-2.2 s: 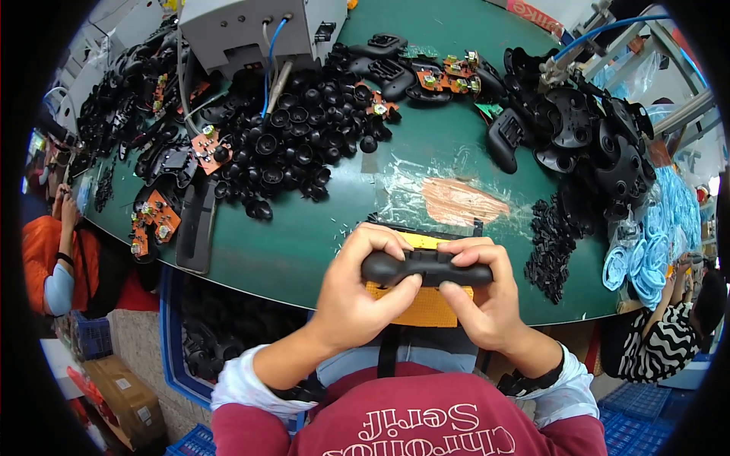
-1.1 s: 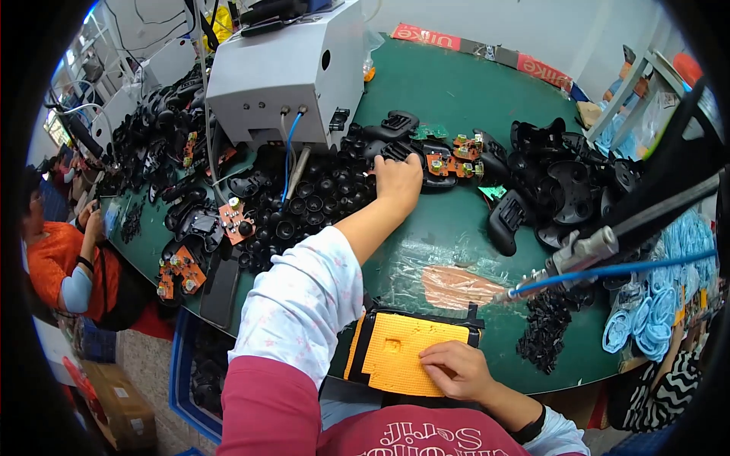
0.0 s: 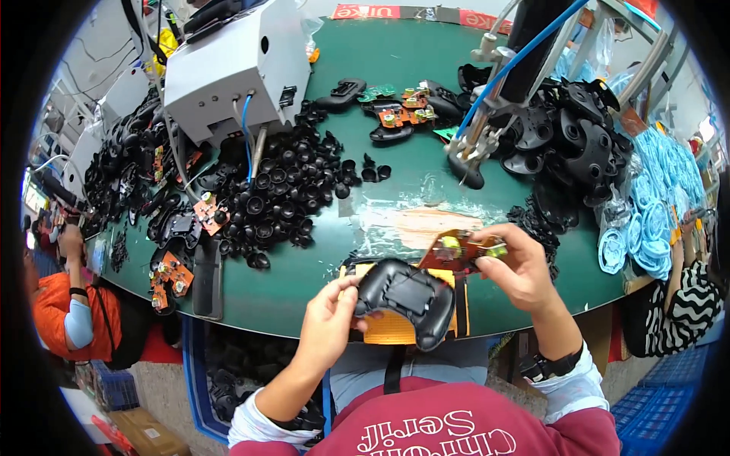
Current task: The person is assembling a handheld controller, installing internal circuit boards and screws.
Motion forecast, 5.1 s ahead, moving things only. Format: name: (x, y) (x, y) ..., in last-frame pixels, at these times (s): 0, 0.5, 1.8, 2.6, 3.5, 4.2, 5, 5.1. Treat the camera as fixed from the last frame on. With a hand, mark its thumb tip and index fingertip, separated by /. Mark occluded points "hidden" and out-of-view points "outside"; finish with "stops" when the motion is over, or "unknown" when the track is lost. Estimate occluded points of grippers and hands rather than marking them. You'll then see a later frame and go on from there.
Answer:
black controller back shell: (406, 296) (418, 321) stops
orange circuit board: (461, 251) (427, 286) (371, 308) (368, 309) (400, 288) (401, 284) (415, 281) (413, 284)
small black trigger button: hidden hidden hidden (467, 269) (422, 301) (418, 301) hidden hidden
left hand: (353, 286)/(362, 278) (421, 295)/(417, 264) (368, 314)/(349, 290) (358, 319)/(359, 283) (405, 301)/(390, 272) (406, 299)/(399, 270) (408, 300)/(403, 249) (405, 302)/(400, 246)
right hand: (477, 266)/(475, 236) (460, 283)/(452, 263) (511, 238)/(513, 233) (470, 276)/(469, 265) (429, 303)/(432, 296) (422, 302)/(429, 297) (426, 308)/(418, 244) (420, 314)/(414, 247)

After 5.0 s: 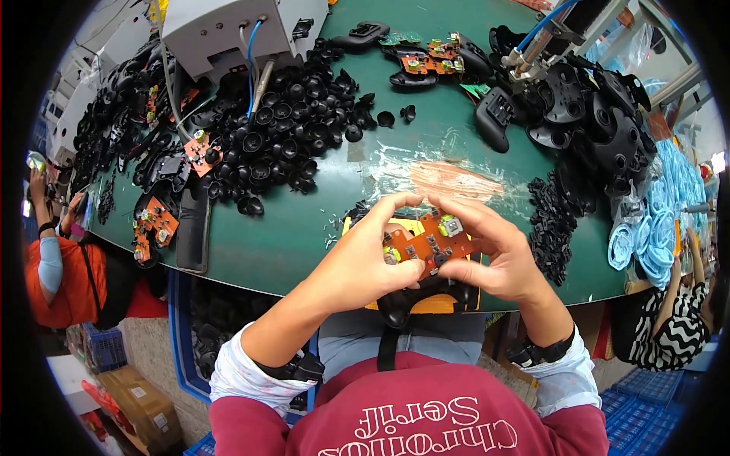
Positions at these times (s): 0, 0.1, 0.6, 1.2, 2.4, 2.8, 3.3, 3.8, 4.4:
orange circuit board: (428, 244) (425, 248) (436, 240) (433, 259) (422, 270) stops
black thumbstick cap: hidden hidden hidden hidden hidden hidden hidden (314, 167) (325, 222)
black thumbstick cap: (386, 119) (386, 119) (386, 119) (386, 119) (386, 119) (386, 119) (386, 119) (379, 124) (477, 241)
left hand: (420, 266)/(417, 205) (416, 267)/(414, 202) (419, 283)/(381, 188) (413, 317)/(394, 296) (399, 309)/(401, 284) (377, 301)/(380, 288) (401, 312)/(404, 284) (308, 193)/(311, 177) (319, 216)/(330, 207)
right hand: (440, 277)/(438, 202) (431, 283)/(435, 204) (466, 233)/(459, 198) (461, 252)/(461, 224) (451, 275)/(446, 265) (450, 282)/(438, 270) (446, 282)/(434, 270) (390, 129)/(388, 126) (481, 257)/(484, 246)

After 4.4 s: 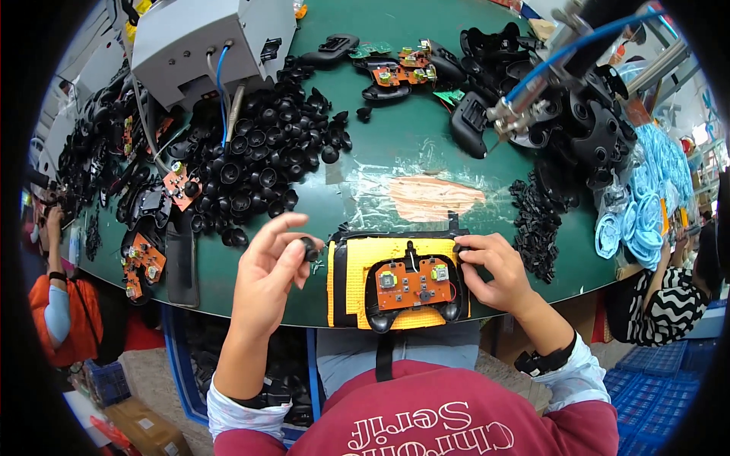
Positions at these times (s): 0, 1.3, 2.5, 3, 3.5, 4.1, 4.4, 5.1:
black thumbstick cap: (308, 249) (374, 282) (385, 280) (384, 281) (380, 280) (380, 280) (380, 280) (388, 282)
black thumbstick cap: (461, 250) (430, 273) (437, 272) (434, 272) (442, 272) (442, 272) hidden hidden
black controller front shell: hidden hidden (600, 141) (600, 141) (600, 141) (609, 144) (466, 263) (414, 287)
left hand: (302, 243)/(311, 233) (377, 286)/(370, 274) (390, 291)/(390, 266) (386, 292)/(384, 271) (375, 294)/(374, 263) (323, 277)/(321, 248) (431, 298)/(422, 228) (398, 314)/(376, 261)
right hand: (466, 263)/(468, 254) (427, 286)/(423, 275) (446, 282)/(445, 269) (439, 283)/(440, 272) (468, 257)/(468, 235) (625, 129)/(621, 118) (480, 279)/(455, 221) (432, 315)/(436, 269)

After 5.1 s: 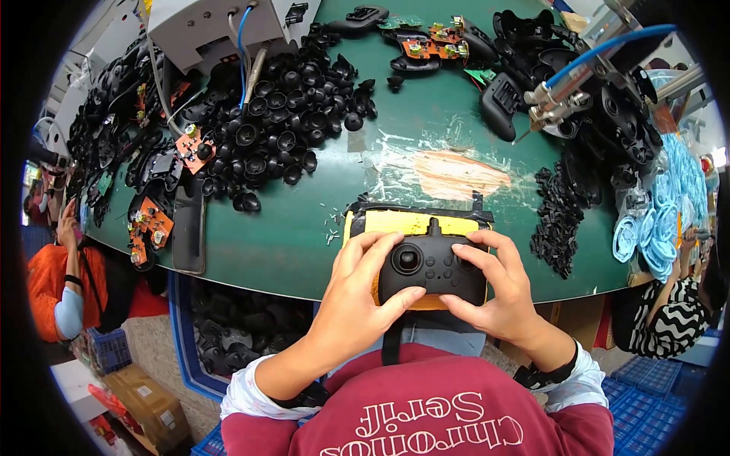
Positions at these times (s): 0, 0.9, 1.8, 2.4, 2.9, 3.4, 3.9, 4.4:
black controller back shell: (433, 278) (450, 299) (465, 252) (414, 272) (432, 270) (435, 264) (433, 248) (423, 254)
black controller front shell: (433, 267) (450, 291) (465, 262) (414, 282) (432, 281) (435, 275) hidden hidden
pneumatic screwdriver with blue hose: (610, 57) (610, 57) (610, 57) (610, 57) (610, 57) (610, 57) (610, 57) (596, 44)
left hand: (415, 294)/(397, 236) (435, 312)/(438, 277) (411, 275)/(407, 241) (392, 302)/(387, 270) (408, 299)/(411, 273) (415, 295)/(410, 264) (397, 300)/(412, 275) (413, 280)/(451, 258)
right hand: (448, 298)/(458, 250) (449, 309)/(460, 277) (466, 319)/(496, 205) (439, 295)/(443, 264) (447, 293)/(452, 268) (450, 288)/(455, 260) (452, 297)/(458, 272) (658, 31)/(626, 2)

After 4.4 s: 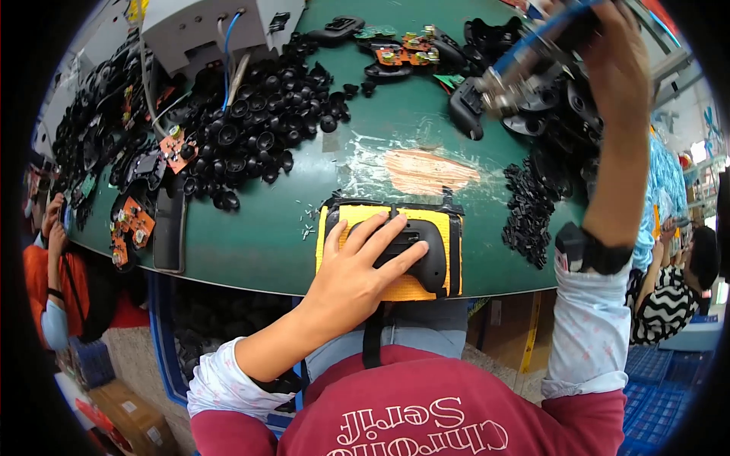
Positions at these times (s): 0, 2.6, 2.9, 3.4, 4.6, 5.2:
black controller back shell: (397, 247) (399, 248) (397, 249) (401, 253) (389, 227) (394, 238)
pneumatic screwdriver with blue hose: (559, 40) hidden (475, 199) (480, 332) outside outside
left hand: (388, 275)/(425, 250) (398, 275)/(381, 218) (397, 279)/(379, 217) (378, 300)/(390, 227) (345, 246)/(371, 236) (384, 253)/(365, 239)

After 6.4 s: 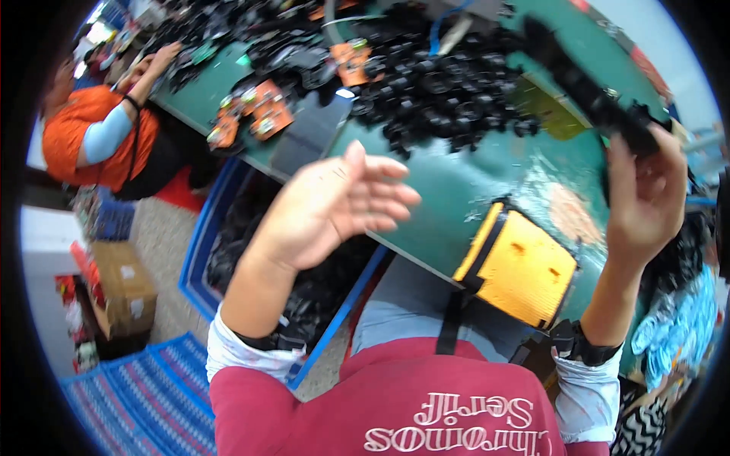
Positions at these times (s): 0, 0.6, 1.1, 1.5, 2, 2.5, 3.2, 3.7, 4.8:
black controller back shell: (622, 123) (524, 285) (543, 288) stops
orange circuit board: hidden (508, 237) (489, 275) (497, 269) (479, 238) (498, 251) (508, 258) (514, 264) (532, 245)
small black trigger button: hidden hidden hidden hidden (587, 274) (553, 285) (547, 282) (550, 282) hidden
left hand: (347, 139)/(399, 171) (553, 235)/(551, 225) (527, 290)/(544, 263) (527, 285)/(533, 269) (524, 250)/(520, 224) (533, 268)/(535, 234) (542, 272)/(543, 242) (539, 282)/(544, 247) (497, 290)/(538, 248)
right hand: (616, 139)/(637, 122) (546, 336)/(549, 319) (553, 299)/(571, 277) (618, 265)/(623, 262) (588, 278)/(589, 272) (556, 286)/(563, 276) (550, 286)/(559, 277) (546, 291)/(557, 292) (584, 252)/(588, 229)

